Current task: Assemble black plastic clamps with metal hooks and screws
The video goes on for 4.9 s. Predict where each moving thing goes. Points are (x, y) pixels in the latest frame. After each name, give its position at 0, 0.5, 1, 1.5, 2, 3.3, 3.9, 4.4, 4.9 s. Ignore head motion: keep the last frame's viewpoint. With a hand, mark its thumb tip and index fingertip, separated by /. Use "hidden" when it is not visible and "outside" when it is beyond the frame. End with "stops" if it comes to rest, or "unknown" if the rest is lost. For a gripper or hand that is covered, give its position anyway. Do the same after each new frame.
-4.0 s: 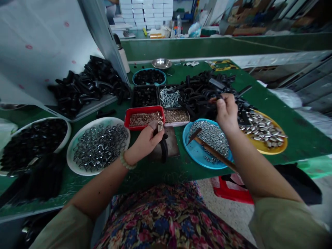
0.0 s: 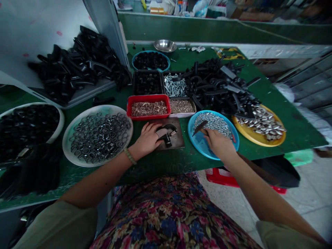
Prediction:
wooden-handled hammer: (223, 147) (198, 143) (221, 145) (218, 135) (218, 135) (218, 135) (220, 143) (200, 131) (198, 134)
black plastic hooked clamp handle: (166, 127) (167, 129) (165, 127) (172, 139) (172, 139) stops
left hand: (162, 141)/(166, 131) (162, 140)/(166, 128) (163, 139)/(170, 132) (166, 129)/(162, 129) (181, 102)/(181, 104) (167, 131)/(166, 131) (166, 137)/(167, 135) (165, 140)/(168, 134) (160, 118)/(160, 112)
right hand: (206, 137)/(206, 131) (185, 133)/(182, 129) (207, 135)/(209, 127) (183, 106)/(183, 106) (187, 104)/(184, 104) (173, 128)/(168, 125) (217, 143)/(219, 136) (192, 134)/(189, 123) (190, 138)/(187, 127)

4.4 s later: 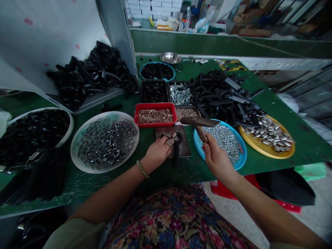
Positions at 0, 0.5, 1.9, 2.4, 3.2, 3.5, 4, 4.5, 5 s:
wooden-handled hammer: (206, 140) (205, 142) (210, 150) (211, 151) (234, 159) (230, 158) stops
left hand: (170, 147)/(173, 141) (167, 125)/(166, 119) (176, 138)/(177, 138) (174, 142)/(174, 141) (174, 144)/(174, 143) (174, 144)/(174, 143) (171, 141)/(172, 140) stops
right hand: (199, 142)/(195, 131) (196, 147)/(193, 135) (204, 151)/(200, 144) (204, 152)/(200, 145) (218, 151)/(218, 148) (229, 148)/(228, 145) (238, 140)/(243, 139) (196, 138)/(191, 133) (184, 133)/(182, 135)

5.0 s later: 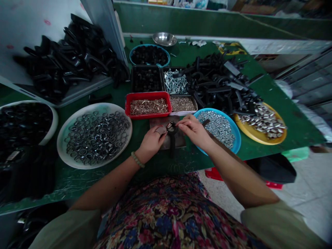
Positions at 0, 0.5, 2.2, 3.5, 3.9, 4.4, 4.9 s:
wooden-handled hammer: (223, 145) (223, 145) (223, 148) (226, 163) stops
black plastic clamp body: (169, 131) (169, 131) (169, 134) hidden (170, 136) (166, 145) (188, 126)
black plastic hooked clamp handle: (173, 140) (173, 141) (175, 141) hidden (184, 140) (179, 145) (200, 137)
left hand: (166, 134)/(167, 131) (166, 133)/(167, 131) (167, 141)/(169, 129) (36, 128)/(35, 123) (33, 111)/(38, 109) (150, 142)/(148, 136) (151, 147)/(149, 138)
right hand: (179, 125)/(177, 127) (173, 125)/(175, 128) (213, 142)/(211, 133) unknown

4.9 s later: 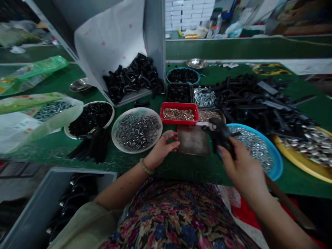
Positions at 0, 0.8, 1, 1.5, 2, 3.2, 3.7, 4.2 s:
black plastic clamp body: (216, 133) (87, 147) (90, 147) (90, 148) (72, 208) hidden hidden hidden
stack of assembled black clamps: (92, 147) (81, 147) (84, 145) (87, 147) (73, 206) hidden (85, 177) hidden
gray plastic crate: (119, 38) (119, 38) (119, 38) (119, 38) (119, 38) (119, 38) (119, 38) outside
white paper liner sheet: (112, 42) (112, 42) (112, 42) (112, 42) (112, 42) (112, 42) (112, 42) (112, 35)
left hand: (181, 144)/(179, 137) (75, 138)/(77, 142) (76, 140)/(81, 144) (74, 143)/(86, 153) (80, 202)/(88, 199) unknown
right hand: (213, 150)/(215, 142) (74, 135)/(88, 142) (84, 138)/(95, 144) (76, 149)/(90, 146) (58, 216)/(74, 188) (125, 184)/(125, 174) (167, 159)/(163, 154) (152, 27)/outside

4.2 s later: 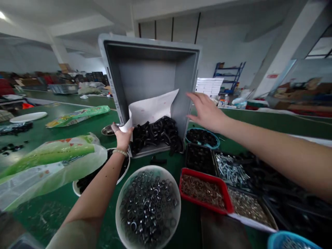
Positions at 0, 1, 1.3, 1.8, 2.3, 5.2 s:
gray plastic crate: (153, 93) (153, 99) (154, 93) (180, 79) (174, 102) hidden
pile of black plastic handles: (157, 135) (149, 135) (147, 135) (154, 162) (154, 212) hidden
left hand: (133, 126)/(116, 120) (129, 130)/(126, 125) (129, 133)/(124, 128) (132, 155)/(127, 150) (130, 156)/(131, 151) unknown
right hand: (186, 116)/(184, 97) (152, 52)/(154, 31) (156, 55)/(162, 41) (254, 115)/(251, 78) (276, 155)/(259, 107) unknown

